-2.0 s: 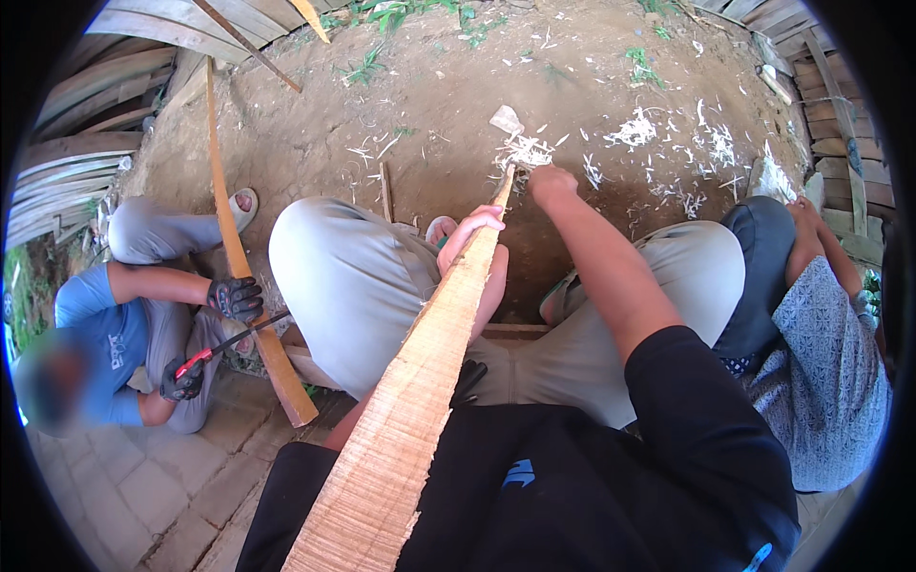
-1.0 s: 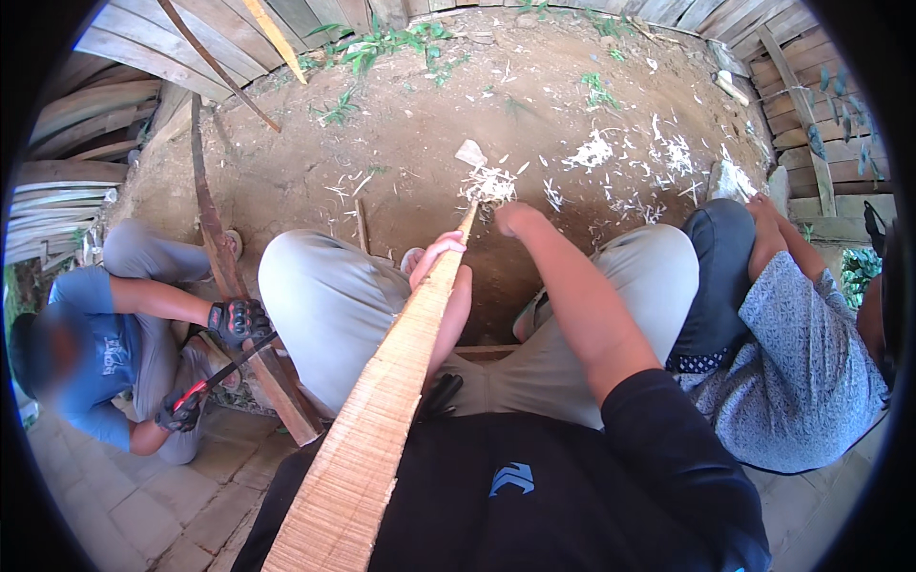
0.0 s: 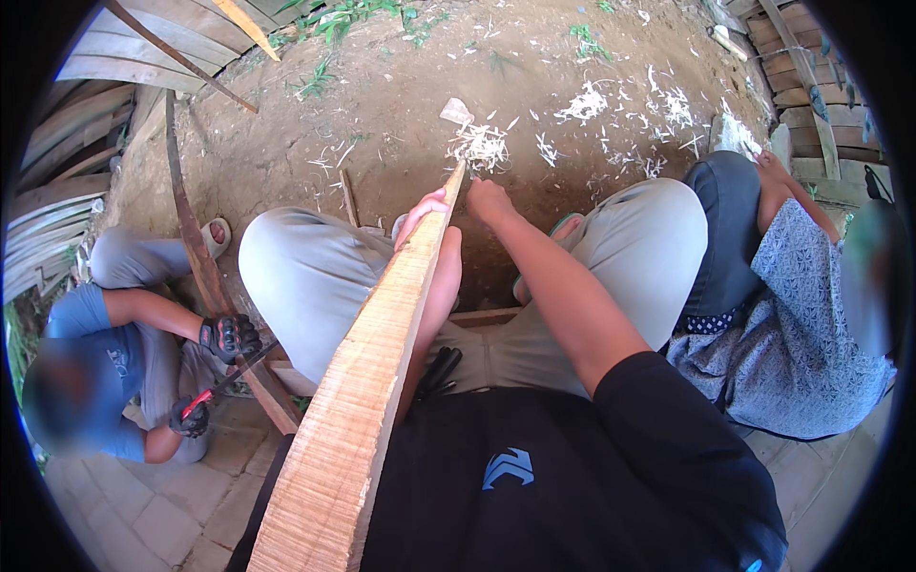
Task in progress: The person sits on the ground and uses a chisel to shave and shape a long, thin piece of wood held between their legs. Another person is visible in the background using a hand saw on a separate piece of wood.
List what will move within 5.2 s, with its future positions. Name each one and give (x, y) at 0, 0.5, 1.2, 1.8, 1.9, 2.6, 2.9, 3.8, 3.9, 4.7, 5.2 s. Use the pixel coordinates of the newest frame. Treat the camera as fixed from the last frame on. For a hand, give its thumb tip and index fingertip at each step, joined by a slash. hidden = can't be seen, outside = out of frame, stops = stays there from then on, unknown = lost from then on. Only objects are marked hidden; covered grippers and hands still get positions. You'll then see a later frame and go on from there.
long pale rough-sawn wooden stick: (384, 332) (387, 324) (370, 325) (361, 322) (361, 321) (368, 319) (375, 317) (359, 324) (360, 327) (374, 324) (394, 337)
metal chisel blade: (472, 177) (480, 180) (474, 178) (469, 177) (470, 176) (467, 167) (475, 163) (476, 180) (477, 181) (480, 180) (489, 139)
right hand: (476, 183)/(478, 194) (480, 181)/(483, 193) (475, 186)/(480, 205) (470, 189)/(471, 191) (470, 188)/(470, 189) (468, 173)/(471, 181) (475, 170)/(477, 176) (492, 198)/(495, 208) (497, 201)/(500, 216) (490, 201)/(489, 199) (522, 152)/(523, 150)

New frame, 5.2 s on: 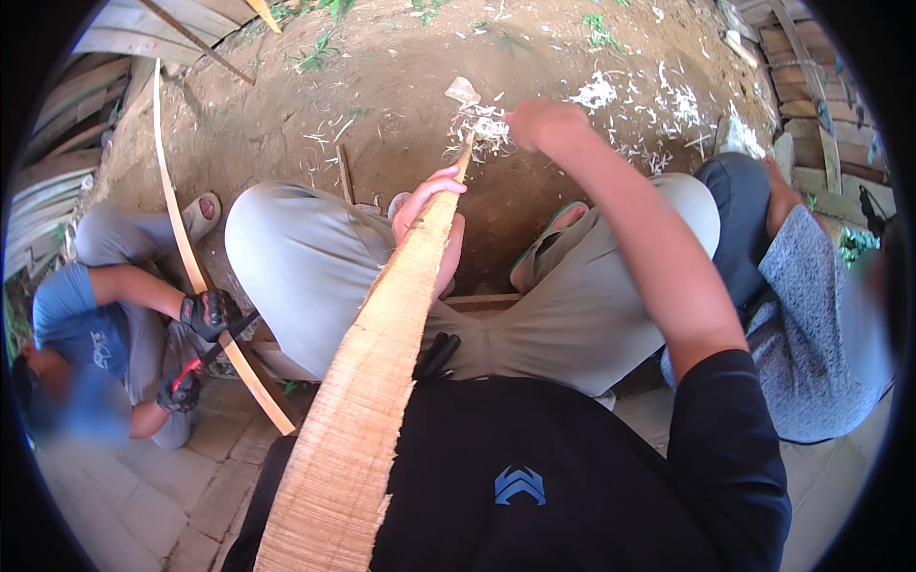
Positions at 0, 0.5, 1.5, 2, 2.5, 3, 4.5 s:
long pale rough-sawn wooden stick: (391, 322) (430, 335) (435, 334) (428, 334) (426, 327) stops
metal chisel blade: (497, 119) (498, 146) (489, 148) (495, 147) (492, 146) (488, 139) (481, 139)
left hand: (457, 215)/(461, 190) (476, 216)/(477, 193) (482, 222)/(482, 200) (478, 224)/(479, 197) (480, 221)/(480, 195) stops
right hand: (530, 134)/(531, 133) (514, 143)/(530, 145) (509, 156)/(511, 152) (533, 155)/(531, 152) (513, 158)/(523, 160) (513, 162)/(514, 156) (494, 142)/(498, 140)

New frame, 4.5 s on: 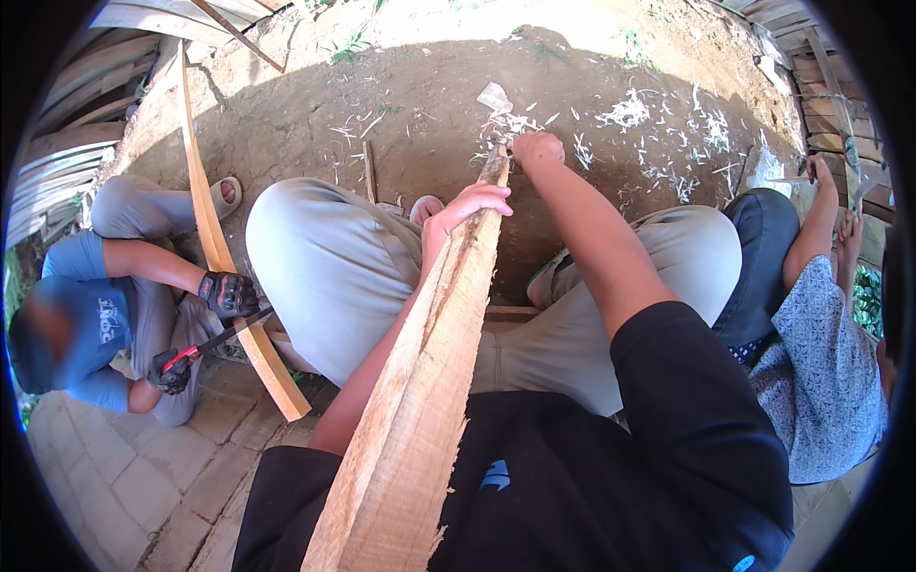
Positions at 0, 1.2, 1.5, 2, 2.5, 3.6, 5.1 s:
long pale rough-sawn wooden stick: (437, 336) (435, 340) (438, 342) (438, 341) (432, 339) (421, 334) (406, 306)
left hand: (498, 233)/(502, 213) (490, 239)/(500, 209) (491, 230)/(500, 212) (496, 232)/(499, 210) (496, 231)/(499, 208) (487, 223)/(491, 202) (472, 226)/(481, 203)
right hand: (521, 151)/(525, 149) (548, 151)/(554, 153) (547, 153)/(558, 156) (540, 164)/(541, 160) (524, 160)/(528, 156) (565, 184)/(559, 185) (545, 155)/(548, 153)

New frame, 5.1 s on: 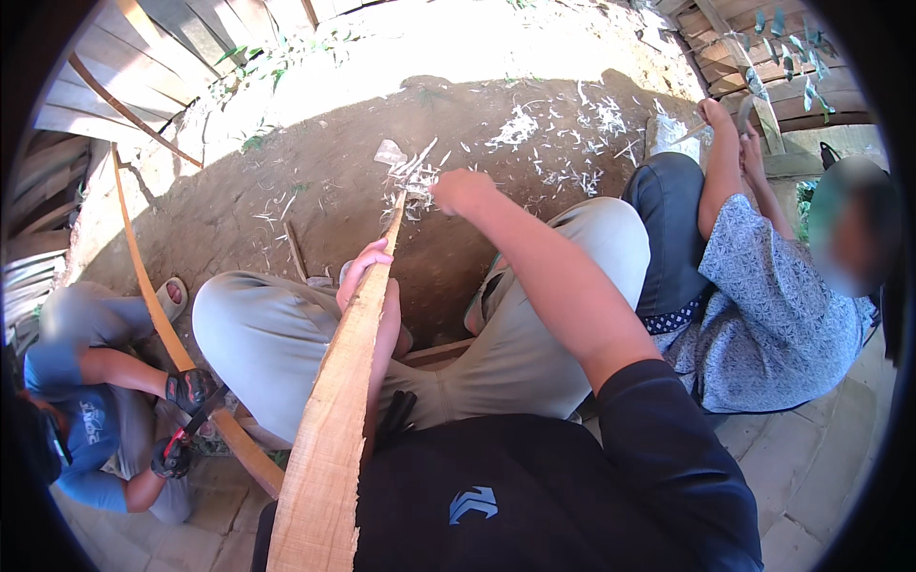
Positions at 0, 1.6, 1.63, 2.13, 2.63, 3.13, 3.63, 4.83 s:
long pale rough-sawn wooden stick: (345, 365) (355, 374) (355, 374) (365, 373) (364, 379) (349, 373) (353, 373) (358, 371)
left hand: (386, 279)/(386, 257) (397, 273)/(391, 257) (396, 274)/(391, 258) (401, 269)/(397, 259) (388, 279)/(389, 262) (388, 281)/(387, 260) (395, 270)/(389, 255) (397, 273)/(389, 260)
right hand: (443, 195)/(447, 193) (443, 215)/(444, 212) (443, 217)/(443, 214) (454, 237)/(459, 235) (453, 219)/(454, 227) (442, 226)/(442, 225) (431, 215)/(436, 213) (438, 217)/(442, 213)

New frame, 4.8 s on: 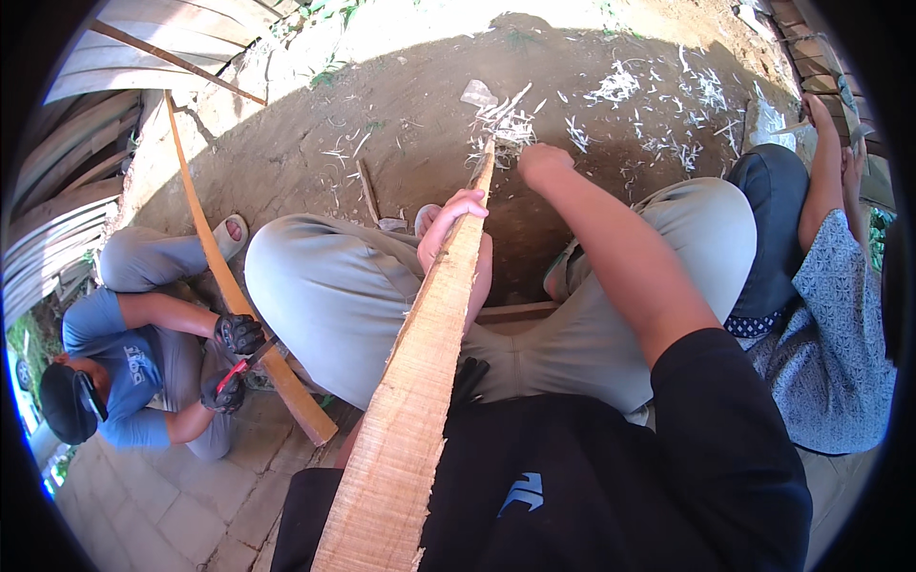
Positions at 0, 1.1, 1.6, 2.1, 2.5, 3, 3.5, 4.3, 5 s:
long pale rough-sawn wooden stick: (429, 332) (408, 328) (409, 327) (415, 328) (408, 329) stops
left hand: (486, 227)/(478, 211) (472, 236)/(468, 210) stops
right hand: (529, 168)/(533, 164) (528, 172)/(531, 168) (523, 168)/(526, 161) (534, 168)/(530, 164) (547, 173)/(541, 171) (528, 174)/(526, 172) (521, 174)/(521, 168) (528, 168)/(529, 164) (527, 176)/(527, 166)

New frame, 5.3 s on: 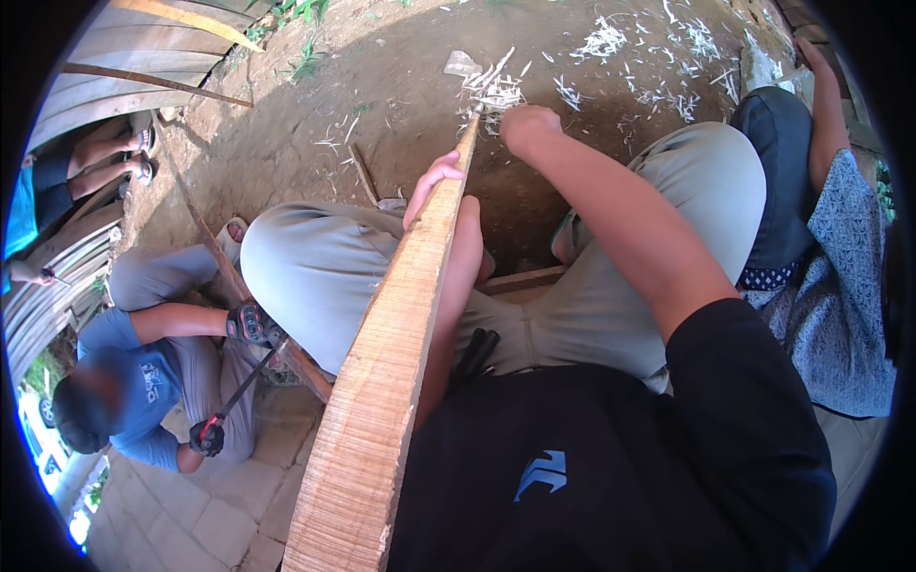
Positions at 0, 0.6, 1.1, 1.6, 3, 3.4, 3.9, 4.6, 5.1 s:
long pale rough-sawn wooden stick: (401, 307) (413, 307) (448, 333) (457, 298) (385, 315) (381, 312) (393, 305) (417, 316) (416, 317)
left hand: (467, 197)/(459, 173) (465, 203)/(464, 176) (483, 188)/(469, 170) (486, 195)/(472, 185) (467, 197)/(450, 177) stops
right hand: (518, 143)/(520, 128) (519, 131)/(520, 124) (524, 128)/(524, 126) (532, 128)/(531, 125) (505, 141)/(508, 142) (500, 144)/(501, 140) (510, 136)/(509, 134) (517, 137)/(519, 134) (510, 133)/(512, 128)

